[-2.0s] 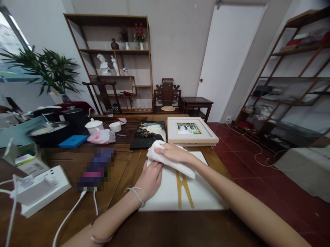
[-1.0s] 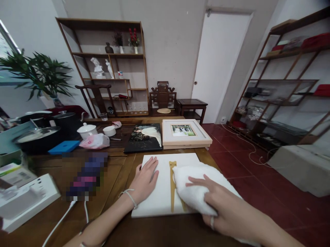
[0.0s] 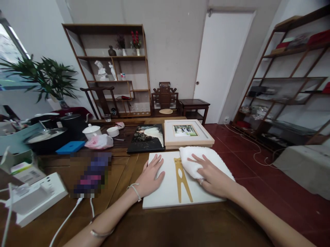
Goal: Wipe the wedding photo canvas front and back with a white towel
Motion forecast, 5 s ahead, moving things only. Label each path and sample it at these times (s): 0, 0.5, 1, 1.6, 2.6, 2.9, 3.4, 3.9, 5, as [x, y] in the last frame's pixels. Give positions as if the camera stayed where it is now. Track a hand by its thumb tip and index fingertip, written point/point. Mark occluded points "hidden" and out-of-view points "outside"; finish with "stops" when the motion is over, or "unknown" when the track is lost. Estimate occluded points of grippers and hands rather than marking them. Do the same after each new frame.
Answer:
white towel: [204, 163] [209, 182] [196, 182] [189, 162] [185, 161] [192, 189] [184, 162] [190, 174] [197, 161]
right hand: [202, 178]/[197, 180] [214, 201]/[205, 201] [198, 213]/[193, 215] [187, 175]/[184, 177] [185, 175]/[177, 175] [204, 215]/[190, 217] [179, 177]/[171, 177] [193, 191]/[189, 192] [195, 173]/[195, 175]

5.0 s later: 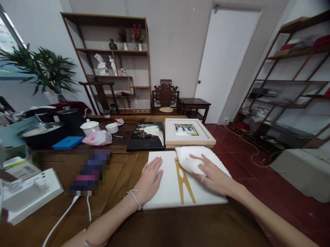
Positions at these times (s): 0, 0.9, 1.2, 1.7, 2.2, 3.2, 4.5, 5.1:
white towel: [199, 162] [201, 164] [215, 195] [194, 165] [193, 167] [181, 165] [202, 157] [216, 189]
right hand: [196, 173]/[196, 176] [198, 170]/[198, 172] [221, 211]/[222, 214] [191, 184]/[183, 183] [189, 175]/[187, 175] [180, 185]/[171, 183] [196, 150]/[194, 154] [231, 216]/[217, 213]

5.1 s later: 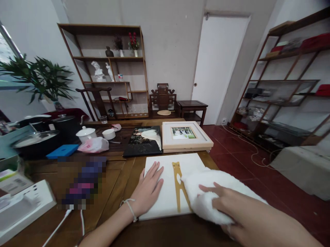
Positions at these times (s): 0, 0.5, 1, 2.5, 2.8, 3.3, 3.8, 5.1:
white towel: [214, 195] [200, 167] [218, 161] [198, 169] [214, 200] [190, 168] [189, 176] [184, 204]
right hand: [230, 223]/[216, 220] [199, 184]/[191, 182] [232, 184]/[217, 184] [206, 188]/[198, 190] [241, 238]/[215, 229] [193, 188]/[180, 184] [194, 199]/[180, 196] [189, 245]/[175, 245]

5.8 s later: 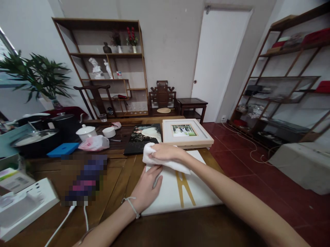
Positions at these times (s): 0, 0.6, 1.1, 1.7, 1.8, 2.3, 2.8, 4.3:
white towel: [162, 158] [199, 161] [213, 186] [201, 163] [201, 163] [211, 185] [207, 181] [184, 163]
right hand: [150, 157]/[150, 155] [199, 175]/[197, 176] [227, 212]/[212, 203] [205, 180]/[202, 184] [207, 183]/[202, 184] [224, 213]/[213, 215] [212, 204]/[202, 204] [185, 180]/[174, 178]

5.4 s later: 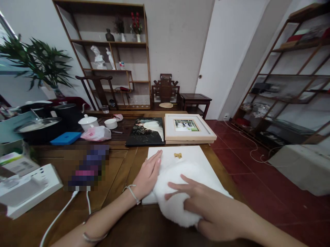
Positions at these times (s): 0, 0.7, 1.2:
white towel: [186, 191] [164, 152] [204, 156]
left hand: [160, 161]/[163, 152] [163, 169]/[170, 161] [164, 169]/[167, 161]
right hand: [202, 221]/[187, 228] [153, 151]/[153, 147] [202, 156]/[197, 158]

